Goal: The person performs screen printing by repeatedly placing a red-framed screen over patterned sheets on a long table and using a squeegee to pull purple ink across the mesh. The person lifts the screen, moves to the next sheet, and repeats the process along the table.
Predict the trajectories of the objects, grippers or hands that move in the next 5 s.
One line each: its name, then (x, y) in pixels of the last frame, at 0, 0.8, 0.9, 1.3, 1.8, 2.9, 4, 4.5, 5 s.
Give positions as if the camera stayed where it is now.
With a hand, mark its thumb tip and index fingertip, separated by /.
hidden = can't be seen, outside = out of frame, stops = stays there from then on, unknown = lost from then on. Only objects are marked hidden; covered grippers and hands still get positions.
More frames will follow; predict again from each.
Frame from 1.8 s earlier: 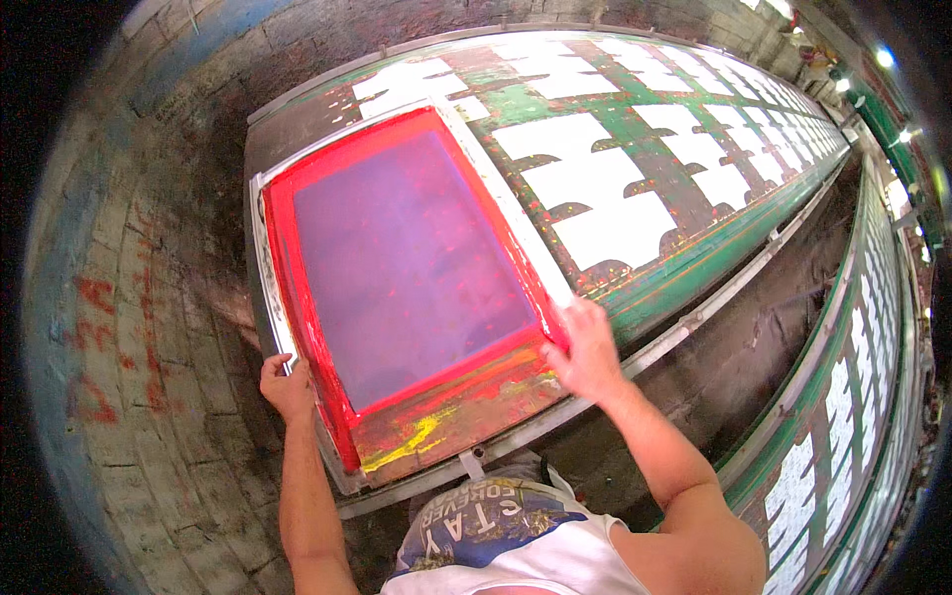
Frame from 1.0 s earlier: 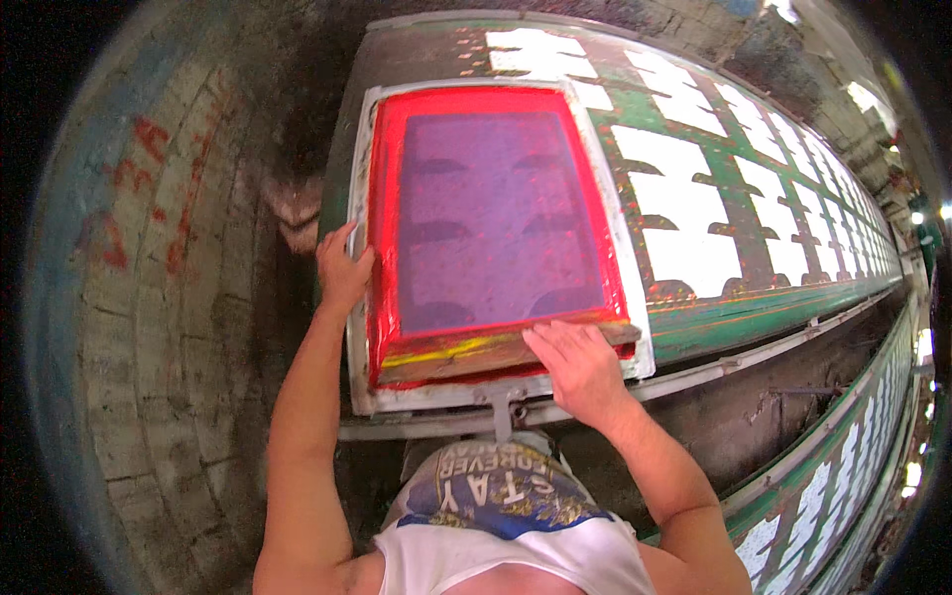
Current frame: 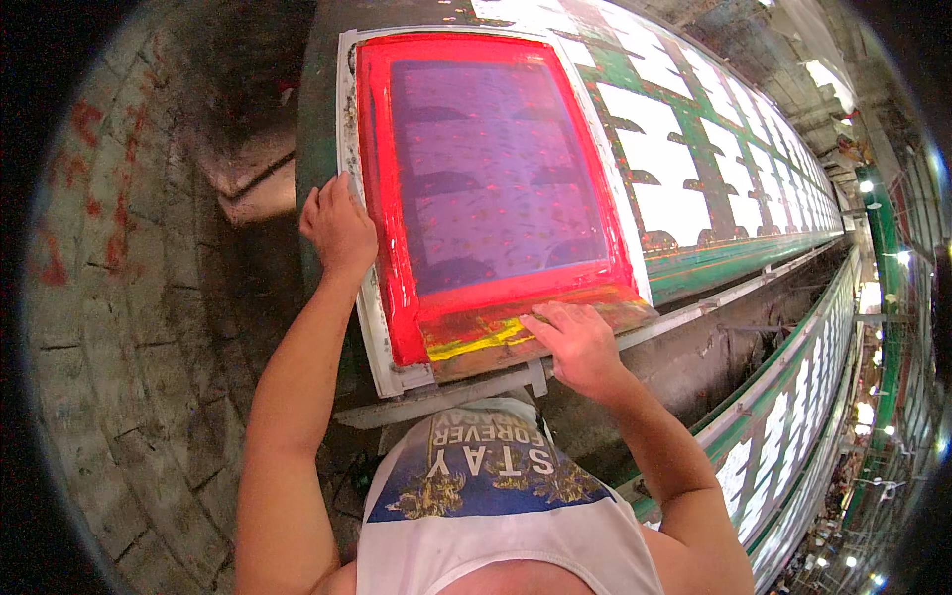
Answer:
metal printing screen with red border and purple mesh: (488, 193) (479, 173) (480, 174) (471, 172) (476, 181) (478, 182) (500, 174) (589, 158) (657, 179)
wooden squeegee with yellow and red stains: (538, 333) (486, 79) (485, 66) (486, 46) (503, 122) (549, 333) (515, 332) (602, 296) (673, 289)
left hand: (352, 198)/(342, 174) (343, 218)/(332, 184) (342, 219)/(332, 184) (341, 223)/(335, 187) (343, 216)/(347, 193) (339, 206)/(327, 188) (308, 231)/(300, 208) (406, 174)/(401, 158) (544, 187)/(539, 172)
right hand: (559, 346)/(528, 314) (492, 84)/(468, 71) (489, 70)/(464, 58) (487, 48)/(468, 44) (512, 123)/(490, 119) (567, 363)/(539, 330) (631, 266)/(628, 249) (682, 242)/(679, 226) (718, 244)/(715, 235)

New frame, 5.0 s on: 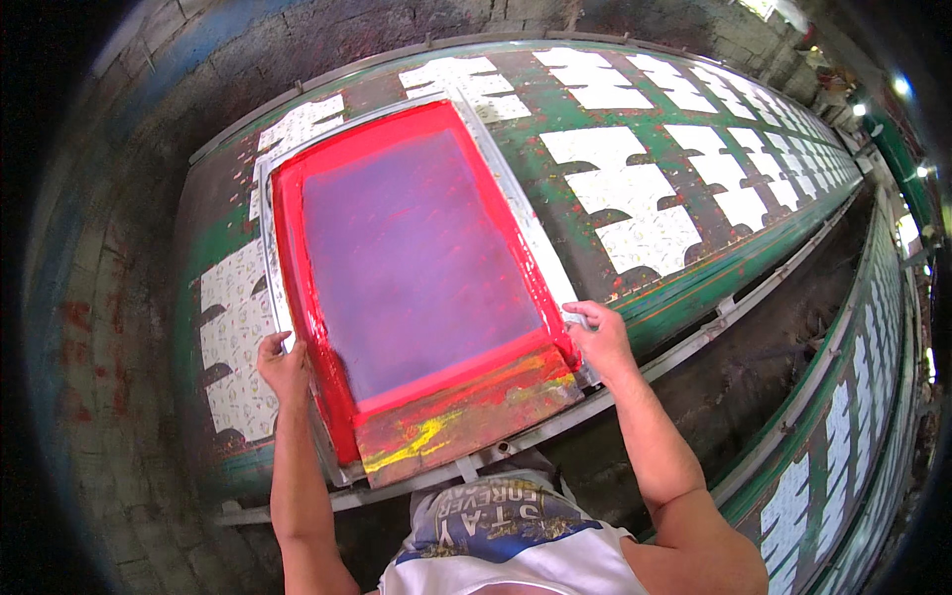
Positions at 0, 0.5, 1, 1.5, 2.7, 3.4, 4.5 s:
metal printing screen with red border and purple mesh: (416, 283) (441, 274) (442, 282) (422, 273) (418, 271) (414, 270) (429, 283)
wooden squeegee with yellow and red stains: (473, 419) (490, 409) (488, 407) (477, 385) (432, 240) (405, 144) (475, 370)
left hand: (298, 344)/(286, 334) (314, 335)/(303, 329) (326, 340)/(319, 334) (337, 334)/(330, 324) (329, 325)/(313, 320) (330, 336)/(317, 330) (320, 318)/(312, 311)
right hand: (564, 327)/(562, 312) (588, 325)/(585, 308) (532, 438)/(511, 419) (520, 393)/(489, 377) (442, 243)/(415, 234) (409, 143)/(389, 141) (494, 365)/(465, 360)

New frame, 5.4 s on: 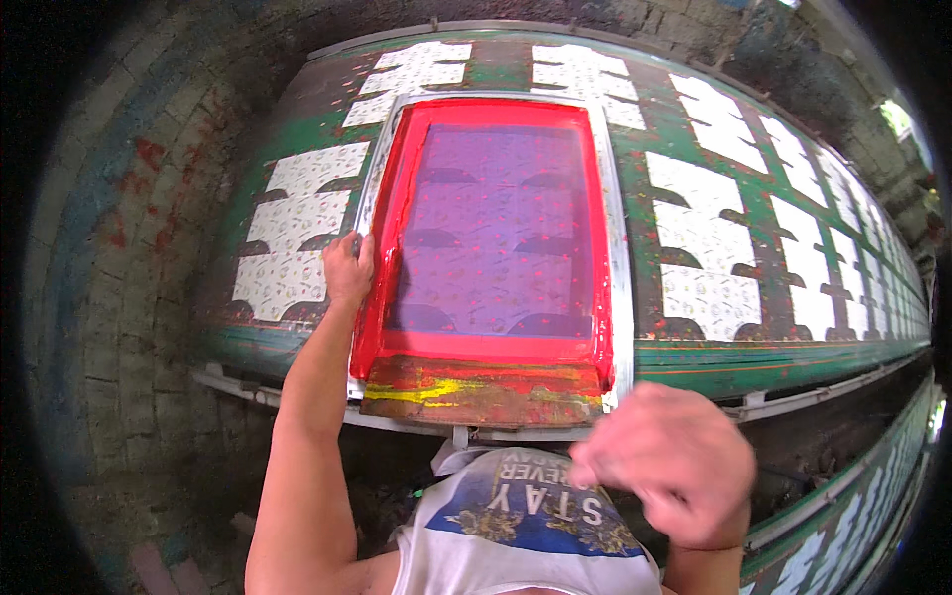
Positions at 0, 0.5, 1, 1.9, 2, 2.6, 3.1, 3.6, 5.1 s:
metal printing screen with red border and purple mesh: (491, 245) (488, 247) (500, 243) (596, 222) (628, 230) (707, 263) (685, 269) (697, 269) (699, 252)
wooden squeegee with yellow and red stains: (482, 394) (482, 394) (481, 404) (589, 382) (621, 386) (711, 387) (727, 383) (721, 381) (703, 236)
left hand: (367, 237)/(353, 234) (360, 243)/(349, 238) (359, 258)/(349, 235) (433, 223)/(421, 208) (467, 228)/(454, 215) (586, 253)/(573, 240) (595, 262)/(585, 251) (607, 266)/(600, 251) (621, 262)/(613, 251)
right hand: (626, 493)/(584, 469) (613, 470)/(576, 450) (618, 361)/(626, 333) (702, 332)/(700, 313) (723, 333)/(721, 318) (774, 345)/(772, 331) (752, 398)/(756, 369) (751, 400)/(742, 382) (719, 237)/(700, 220)

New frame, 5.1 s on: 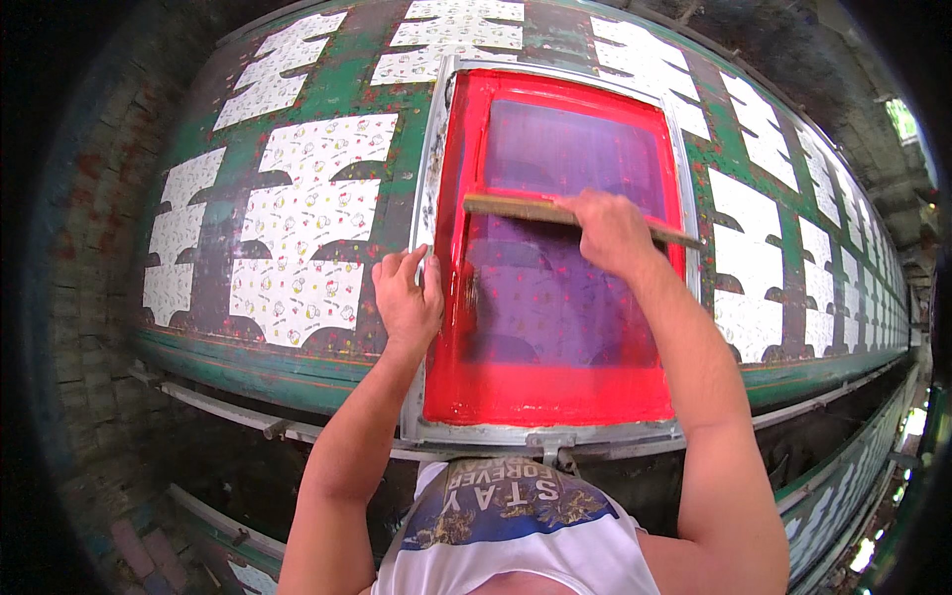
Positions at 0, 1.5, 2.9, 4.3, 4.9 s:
metal printing screen with red border and purple mesh: (553, 245) (565, 258) (552, 256) (577, 261) (614, 241)
wooden squeegee with yellow and red stains: (583, 219) (588, 221) (524, 404) (540, 424) (514, 408)
left hand: (432, 262)/(424, 249) (427, 257)/(421, 248) (416, 243)/(399, 234) (411, 268)/(403, 246) (397, 208)/(393, 189)
right hand: (590, 224)/(564, 202) (602, 227)/(577, 213) (713, 412)/(723, 404) (680, 372)/(685, 352) (699, 379)/(702, 358)

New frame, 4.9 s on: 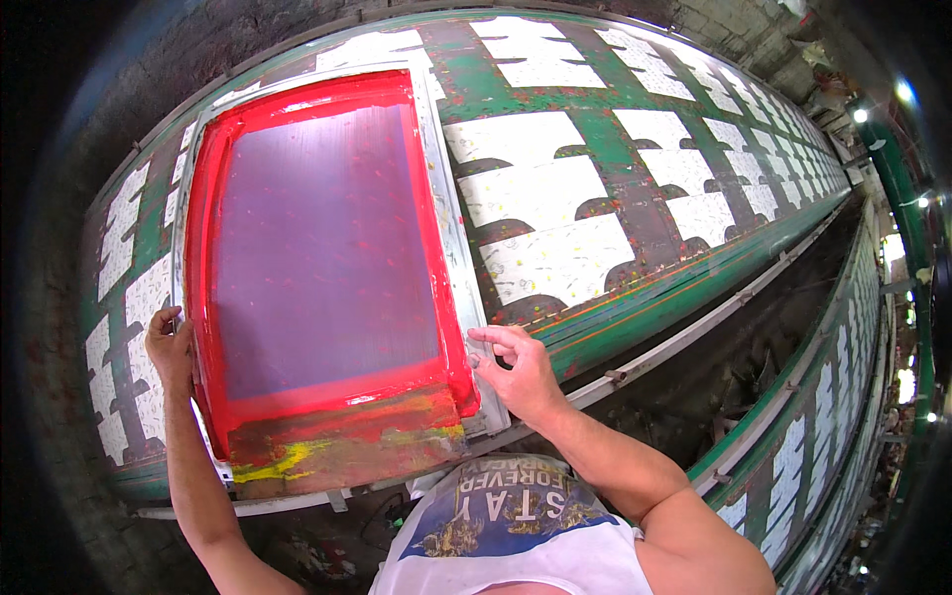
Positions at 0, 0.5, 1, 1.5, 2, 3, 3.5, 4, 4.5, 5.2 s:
metal printing screen with red border and purple mesh: (320, 268) (509, 225) (544, 216) (539, 213) (527, 230) (533, 217) (535, 212) (524, 209) (525, 213) (540, 222)
wooden squeegee with yellow and red stains: (348, 446) (542, 384) (586, 362) (583, 358) (584, 357) (607, 346) (546, 195) (500, 98) (502, 100) (584, 274)
left hand: (187, 323)/(180, 311) (352, 287)/(337, 281) (415, 271)/(404, 267) (414, 273)/(403, 270) (426, 273)/(415, 269) (442, 263)/(423, 251) (428, 260)/(416, 257) (431, 265)/(415, 260) (429, 264)/(414, 260) (426, 252)/(410, 251)
right hand: (478, 358)/(475, 332) (646, 279)/(641, 266) (683, 267)/(677, 252) (676, 270)/(669, 254) (637, 373)/(624, 355) (628, 348)/(604, 336) (556, 197)/(534, 190) (512, 96)/(486, 92) (513, 99)/(492, 98) (598, 269)/(573, 264)

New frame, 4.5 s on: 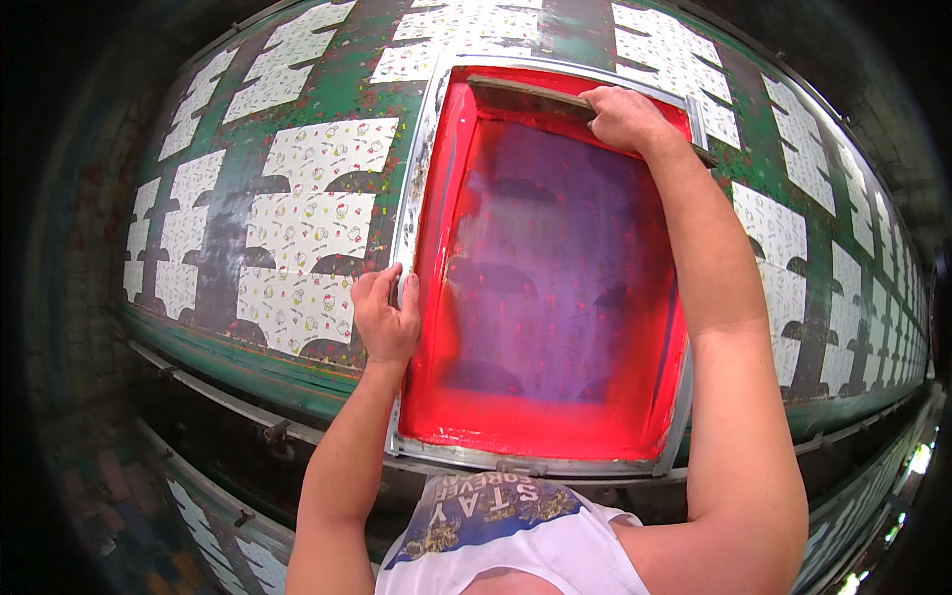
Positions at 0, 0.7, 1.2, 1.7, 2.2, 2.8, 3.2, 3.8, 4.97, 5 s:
metal printing screen with red border and purple mesh: (547, 265) (558, 284) (565, 280) (555, 260) (565, 283) (612, 286) (716, 296) (766, 316) (756, 317) (758, 316)
wooden squeegee with yellow and red stains: (592, 113) (563, 374) (544, 456) (554, 460) (545, 452) (581, 461) (691, 447) (740, 442) (750, 424) (751, 424)
left hand: (411, 278)/(399, 267) (416, 262)/(407, 251) (420, 269)/(404, 245) (399, 268)/(387, 245) (400, 274)/(388, 250) (407, 262)/(399, 241) (559, 275)/(553, 258) (654, 306)/(651, 296) (677, 321)/(676, 314) (678, 321)/(677, 314)
right hand: (605, 118)/(583, 105) (581, 376)/(559, 355) (555, 469)/(538, 446) (622, 461)/(633, 435) (664, 421)/(675, 395) (702, 423)/(711, 403) (762, 399)/(769, 385) (793, 407)/(797, 393) (776, 449)/(778, 435) (774, 447)/(775, 432)

